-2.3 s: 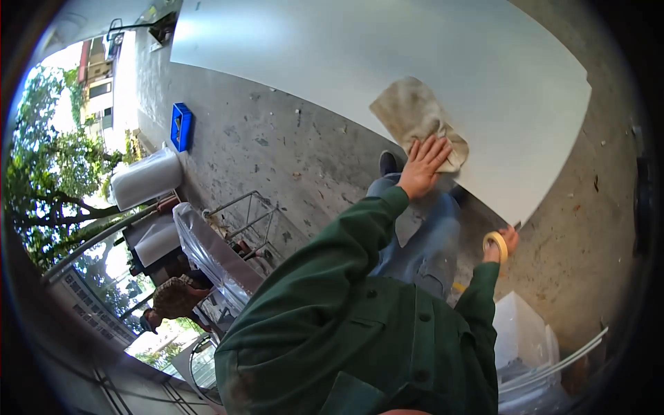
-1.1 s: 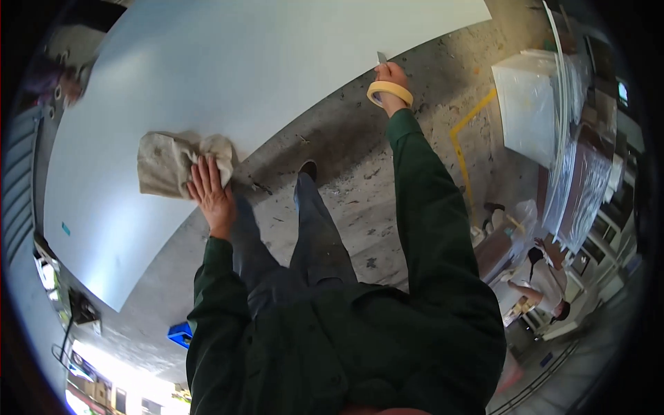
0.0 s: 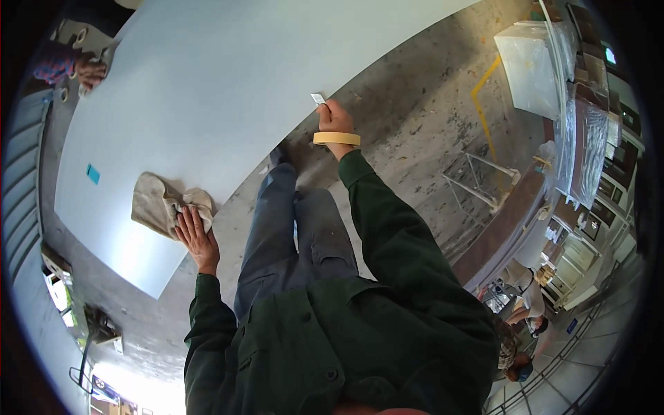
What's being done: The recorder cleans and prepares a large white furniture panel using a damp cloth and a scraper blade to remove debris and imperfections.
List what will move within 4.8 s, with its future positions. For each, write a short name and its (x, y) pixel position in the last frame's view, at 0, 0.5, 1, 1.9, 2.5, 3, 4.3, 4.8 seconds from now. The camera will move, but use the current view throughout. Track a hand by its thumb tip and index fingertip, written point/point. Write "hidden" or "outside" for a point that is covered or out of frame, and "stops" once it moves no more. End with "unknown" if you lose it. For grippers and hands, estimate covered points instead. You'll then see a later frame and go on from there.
beige cleaning cloth: (169, 205) (152, 227) (166, 303) (140, 308) (151, 263) (130, 271) (66, 181) (79, 193)
small metal scraper blade: (317, 100) (240, 164) (177, 251) (169, 302) (241, 295) hidden hidden outside
left hand: (207, 226)/(192, 206) (187, 249)/(176, 232) (155, 312)/(152, 304) (137, 317)/(132, 307) (173, 289)/(165, 278) (148, 284)/(137, 275) (75, 179)/(67, 170) (78, 182)/(73, 176)
right hand: (323, 106)/(322, 109) (244, 171)/(247, 171) (180, 256)/(184, 256) (173, 305)/(176, 304) (242, 297)/(240, 301) (202, 319)/(199, 317) (153, 295)/(153, 290) outside

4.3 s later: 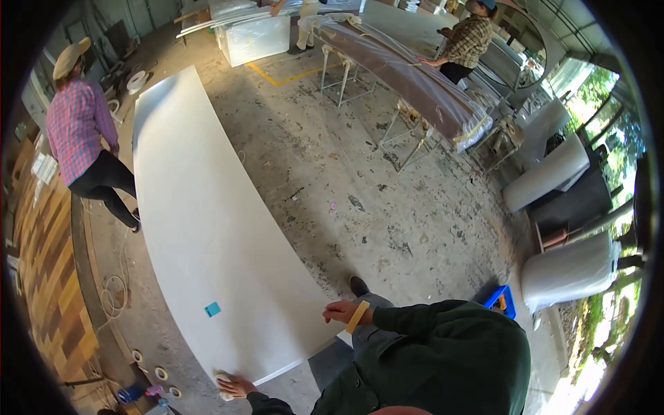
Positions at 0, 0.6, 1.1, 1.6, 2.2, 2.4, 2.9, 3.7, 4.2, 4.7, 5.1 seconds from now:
beige cleaning cloth: (224, 385) (244, 383) (236, 379) (243, 379) (242, 375) (240, 377) (241, 378) (256, 377) (251, 383) stops
small metal scraper blade: hidden (436, 251) (394, 268) (318, 323) (318, 320) (318, 321) (322, 318) (344, 305) stops
left hand: (229, 375)/(217, 378) (232, 374)/(227, 380) (237, 372)/(226, 376) (248, 379)/(236, 376) (248, 380)/(232, 370) (247, 378)/(231, 367) (248, 377)/(231, 367) (243, 381)/(241, 375) (225, 378)/(227, 378) (226, 370)/(226, 370) (226, 370)/(227, 369)
right hand: (325, 314)/(327, 318) (421, 241)/(403, 249) (394, 262)/(378, 285) (309, 329)/(312, 333) (313, 324)/(319, 332) (312, 326)/(318, 333) (317, 323)/(319, 328) (331, 320)/(335, 322) (335, 312)/(345, 305) stops

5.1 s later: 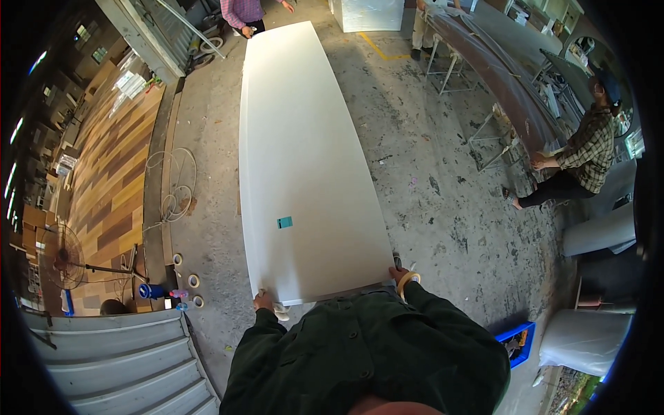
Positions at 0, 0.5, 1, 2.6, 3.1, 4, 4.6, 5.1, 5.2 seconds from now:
beige cleaning cloth: (280, 311) (279, 311) (280, 311) (291, 305) (318, 303) (391, 290) (477, 253) (520, 228) (528, 224)
large white furniture panel: (301, 156) (307, 158) (306, 156) (328, 142) (343, 137) (443, 131) (513, 122) (526, 123) (532, 128)
left hand: (265, 290)/(266, 290) (265, 289)/(267, 288) (266, 288)/(267, 287) (290, 301)/(292, 296) (297, 290)/(299, 287) (394, 285)/(385, 263) (487, 249)/(477, 240) (520, 224)/(512, 219) (522, 214)/(520, 214)
right hand: (390, 267)/(395, 269) (387, 267)/(392, 270) (388, 264)/(391, 270) (400, 264)/(402, 277) (392, 264)/(392, 272) (467, 256)/(465, 255) (527, 226)/(524, 232) (541, 213)/(538, 219) (545, 216)/(542, 218)

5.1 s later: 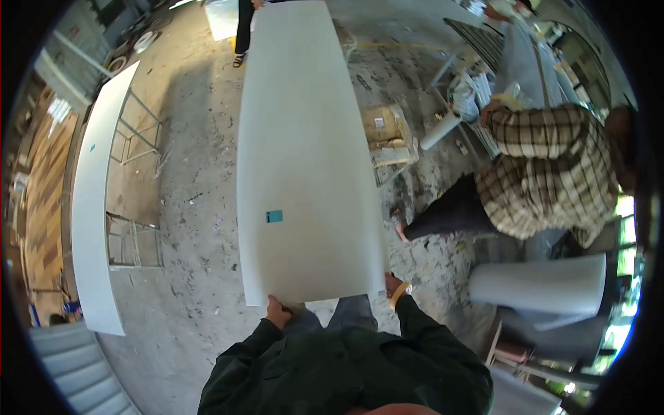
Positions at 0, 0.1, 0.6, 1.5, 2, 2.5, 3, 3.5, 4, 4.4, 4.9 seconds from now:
beige cleaning cloth: (295, 307) (324, 299) (364, 290) (219, 335) (132, 365) (109, 272) (103, 270) (102, 325) (111, 324) (110, 265) (97, 269)
small metal scraper blade: hidden hidden hidden hidden hidden hidden hidden hidden (95, 266) (92, 250) (96, 241)
large white furniture panel: (303, 145) (338, 148) (351, 151) (183, 88) stops
left hand: (293, 303)/(286, 291) (308, 286)/(316, 281) (341, 282)/(351, 280) (214, 335)/(214, 331) (128, 346)/(127, 348) (115, 266)/(107, 269) (112, 264)/(105, 262) (102, 320)/(99, 326) (109, 325)/(110, 332) (113, 264)/(108, 264) (100, 254)/(93, 259)
right hand: (387, 272)/(383, 279) (408, 269)/(404, 271) (436, 247)/(435, 256) (296, 245)/(297, 244) (200, 251)/(202, 252) (133, 224)/(135, 225) (119, 246)/(120, 247) (99, 261)/(102, 261) (95, 268)/(97, 269) (91, 251)/(93, 252) (94, 241)/(96, 242)

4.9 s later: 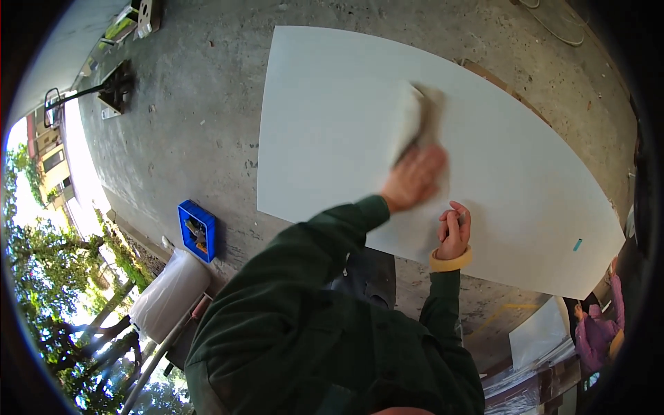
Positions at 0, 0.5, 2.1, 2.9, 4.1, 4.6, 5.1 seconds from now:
beige cleaning cloth: (419, 130) (329, 33) (180, 87) outside outside outside hidden
small metal scraper blade: (451, 216) (468, 221) (209, 83) hidden hidden hidden hidden
left hand: (432, 187)/(439, 158) (351, 31)/(336, 11) (164, 86)/(180, 77) outside outside outside unknown
right hand: (455, 213)/(453, 204) (464, 220)/(464, 208) (209, 70)/(202, 80) outside outside outside outside

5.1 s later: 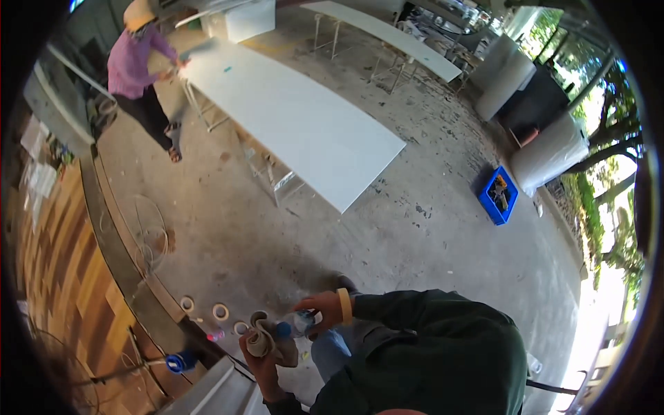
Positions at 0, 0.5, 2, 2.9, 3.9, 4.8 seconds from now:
beige cleaning cloth: (268, 338) (384, 214) (428, 117) (382, 91) (283, 74) (254, 59)
clear plastic bottle with blue cap: (300, 323) (418, 234) (463, 116) (415, 88) (308, 97) (295, 109)
left hand: (273, 348)/(253, 332) (373, 218)/(381, 210) (419, 108)/(420, 115) (373, 90)/(375, 91) (290, 76)/(280, 72) (259, 61)/(251, 58)
right hand: (314, 333)/(295, 311) (424, 246)/(414, 230) (465, 115)/(463, 122) (415, 87)/(411, 91) (313, 98)/(306, 94) (313, 102)/(311, 100)

